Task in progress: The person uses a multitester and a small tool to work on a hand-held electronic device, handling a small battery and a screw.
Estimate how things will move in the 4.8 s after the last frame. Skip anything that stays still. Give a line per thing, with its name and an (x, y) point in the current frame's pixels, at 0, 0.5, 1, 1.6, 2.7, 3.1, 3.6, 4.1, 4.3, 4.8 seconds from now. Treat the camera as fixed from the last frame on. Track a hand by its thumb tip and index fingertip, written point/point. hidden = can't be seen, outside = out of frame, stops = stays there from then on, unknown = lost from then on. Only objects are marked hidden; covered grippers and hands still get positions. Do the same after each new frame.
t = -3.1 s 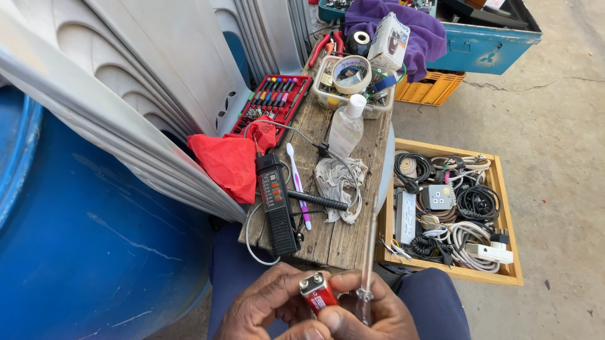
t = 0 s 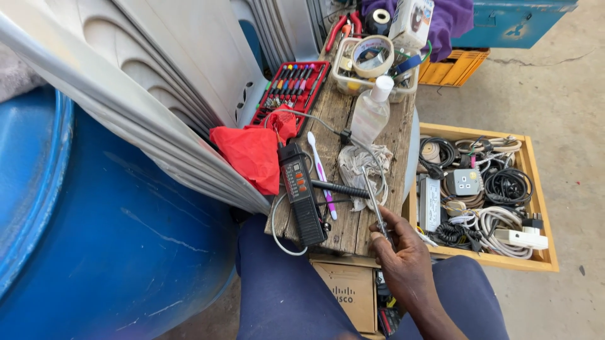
red 9-volt battery: hidden (326, 253) (355, 258) (381, 240) (346, 243) (345, 237) (343, 238) (347, 234) hidden hidden
clear-handled screwdriver: (378, 217) (384, 234) (370, 237) (396, 225) (351, 223) (352, 219) (351, 220) (353, 214) (355, 192) (332, 188)
black hand-held multitester: (302, 195) (302, 195) (302, 195) (302, 182) (306, 195) (305, 193) (306, 192) (309, 195) (313, 199) (315, 196)
right hand: (377, 233)/(381, 207) (367, 262)/(362, 246) (355, 256)/(352, 257) (374, 243)/(372, 228) (331, 244)/(343, 232) (331, 241)/(339, 223) (329, 242)/(337, 225) (331, 234)/(336, 213) (340, 211)/(338, 203) (330, 206)/(321, 199)

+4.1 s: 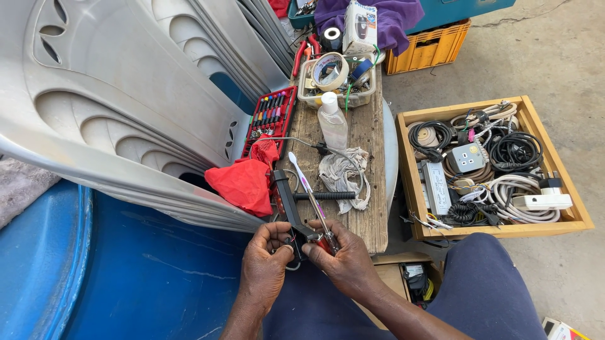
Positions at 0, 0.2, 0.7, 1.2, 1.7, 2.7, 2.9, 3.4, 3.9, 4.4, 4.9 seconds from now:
red 9-volt battery: (321, 245) hidden hidden hidden hidden (300, 214) (308, 225) (314, 248) stops
clear-handled screwdriver: (323, 225) (315, 205) (290, 206) (295, 203) (294, 203) (300, 201) (309, 206) (322, 226) (322, 231) stops
black hand-held multitester: (289, 213) (291, 218) (286, 216) (277, 216) (278, 215) (272, 215) (276, 217) (280, 220) stops
left hand: (290, 249)/(291, 227) (285, 252)/(289, 228) (287, 249)/(284, 239) (293, 246)/(289, 238) (284, 231)/(281, 231) (281, 233)/(282, 235) (281, 234)/(285, 236) (291, 236)/(296, 231) (290, 241)/(297, 234) stops
right hand: (305, 248)/(309, 226) (304, 226)/(302, 218) (290, 224)/(284, 218) (290, 221)/(288, 220) (289, 222)/(286, 220) (287, 223)/(287, 212) (301, 229)/(301, 225) (313, 243)/(313, 250) (313, 249)/(312, 246) stops

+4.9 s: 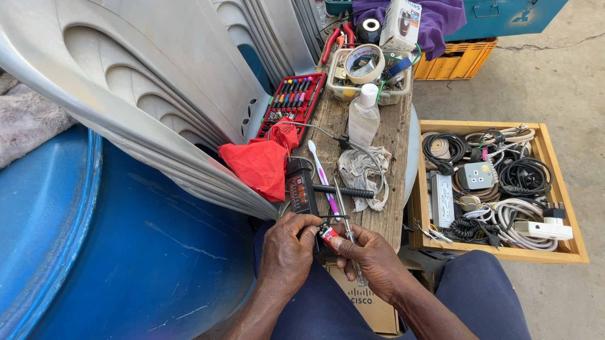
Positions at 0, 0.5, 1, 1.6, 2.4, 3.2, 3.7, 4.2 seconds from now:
left hand: (313, 227)/(321, 221) (314, 228)/(322, 224) (314, 230)/(323, 224) (318, 236)/(323, 219) (327, 239)/(326, 220) (330, 238)/(325, 221) (332, 248)/(322, 214) (332, 246)/(321, 222)
right hand: (333, 240)/(329, 234) (332, 237)/(331, 233) (330, 236)/(330, 232) (332, 233)/(328, 228) (331, 233)/(331, 226) (332, 230)/(331, 221) (329, 230)/(335, 232) (329, 232)/(332, 232)

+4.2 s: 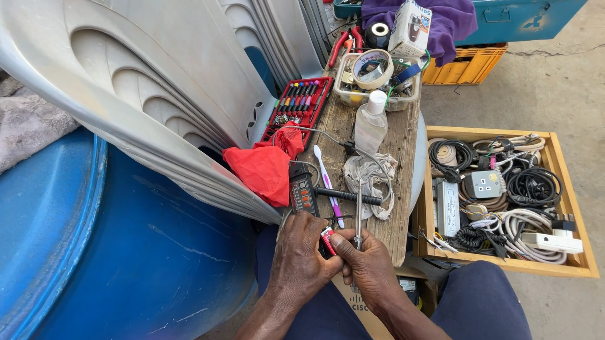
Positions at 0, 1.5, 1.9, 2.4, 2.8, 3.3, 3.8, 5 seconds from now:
red 9-volt battery: (330, 242) (350, 227) (345, 234) (339, 236) (337, 243) (334, 244) (341, 248) (356, 255)
clear-handled screwdriver: (359, 229) (371, 215) (365, 219) (367, 222) (367, 221) (366, 224) (370, 226) (371, 229)
black hand-held multitester: (306, 207) (305, 203) (298, 215) (307, 218) (307, 221) (307, 222) (312, 221) (325, 225)
left hand: (336, 254)/(326, 229) (330, 195)/(302, 182) (296, 179)/(300, 191) (301, 184)/(305, 195) (301, 183)/(305, 188) (300, 184)/(306, 192) (304, 181)/(311, 193) (319, 182)/(326, 197)
right hand: (334, 239)/(336, 239) (352, 234)/(355, 232) (350, 238)/(345, 224) (339, 244)/(348, 238) (338, 248)/(347, 243) (339, 245)/(346, 243) (352, 245)/(356, 248) (359, 251)/(352, 244)

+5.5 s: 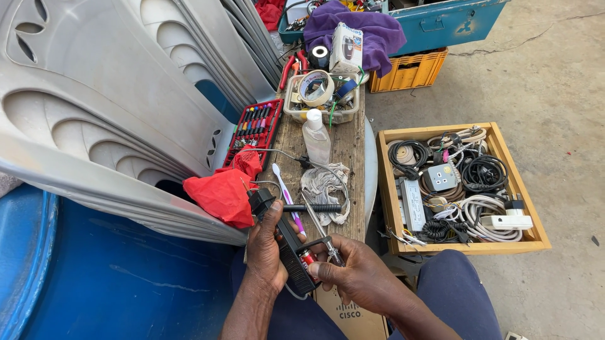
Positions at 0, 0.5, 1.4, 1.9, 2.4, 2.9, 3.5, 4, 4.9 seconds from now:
red 9-volt battery: (309, 263) (304, 258) (303, 257) (312, 273) (308, 275) (314, 270) (277, 289) (281, 300) (278, 296)
clear-handled screwdriver: (324, 240) (329, 241) (322, 243) (331, 241) (327, 243) (340, 242) (342, 207) (320, 198) (336, 192)
black hand-held multitester: (285, 242) (279, 240) (277, 239) (288, 241) (289, 242) (290, 238) (257, 255) (258, 264) (266, 263)
black test probe with orange tip: (311, 208) (311, 208) (311, 208) (311, 208) (311, 208) (311, 208) (311, 208) (298, 205) (311, 194)
left hand: (278, 203)/(285, 210) (272, 202)/(279, 208) (275, 205)/(278, 210) (293, 204)/(292, 209) (296, 206)/(294, 210) (304, 207)/(294, 203) (257, 211)/(267, 215) (251, 231)/(260, 210) (274, 252)/(280, 226)
right hand: (309, 264)/(312, 259) (309, 257)/(305, 246) (303, 262)/(307, 267) (311, 254)/(309, 250) (306, 259)/(305, 253) (315, 254)/(318, 248) (335, 212)/(336, 202) (322, 207)/(317, 193) (327, 199)/(319, 188)

